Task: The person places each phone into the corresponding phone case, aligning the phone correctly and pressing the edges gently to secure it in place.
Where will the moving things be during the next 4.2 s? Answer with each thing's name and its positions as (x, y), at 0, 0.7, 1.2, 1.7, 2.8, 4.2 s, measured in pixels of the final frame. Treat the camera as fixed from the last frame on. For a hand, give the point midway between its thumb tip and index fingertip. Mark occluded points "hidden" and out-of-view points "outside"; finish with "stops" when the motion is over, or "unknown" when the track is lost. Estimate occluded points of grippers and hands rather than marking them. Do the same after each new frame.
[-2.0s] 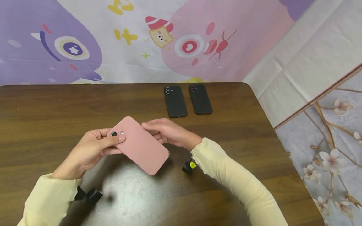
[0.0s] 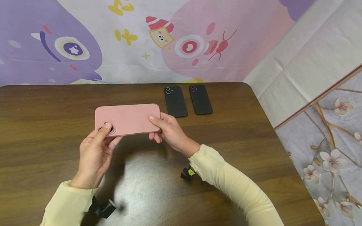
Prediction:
phone in pink case: (127, 119) (124, 118) (123, 125) (134, 137) (136, 126) (124, 124)
left hand: (112, 124) (128, 126) (121, 128) (130, 135) (126, 131) (143, 125)
right hand: (150, 120) (146, 125) (148, 125) (148, 119) (162, 114) (151, 119)

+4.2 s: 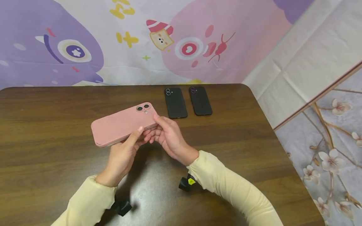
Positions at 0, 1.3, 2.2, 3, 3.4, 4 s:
phone in pink case: (124, 124) (126, 126) (143, 116) (150, 117) stops
left hand: (143, 125) (142, 132) (125, 130) (132, 130) (134, 131) (135, 132)
right hand: (151, 120) (153, 129) (160, 124) (144, 126) (145, 127) (148, 127)

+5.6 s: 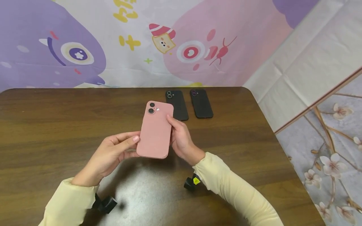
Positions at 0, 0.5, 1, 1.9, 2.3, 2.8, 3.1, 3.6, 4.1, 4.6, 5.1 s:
phone in pink case: (156, 129) (154, 131) (148, 126) (146, 122) (145, 120) (145, 118) (145, 116) (145, 116) (146, 114) (144, 112) (143, 111)
left hand: (142, 136) (144, 139) (140, 135) (137, 130) (137, 128) (137, 126) (137, 125) (137, 124) (137, 121) (136, 120) (135, 118)
right hand: (163, 117) (159, 119) (159, 125) (156, 121) (155, 119) (155, 117) (154, 116) (154, 116) (155, 113) (153, 112) (152, 112)

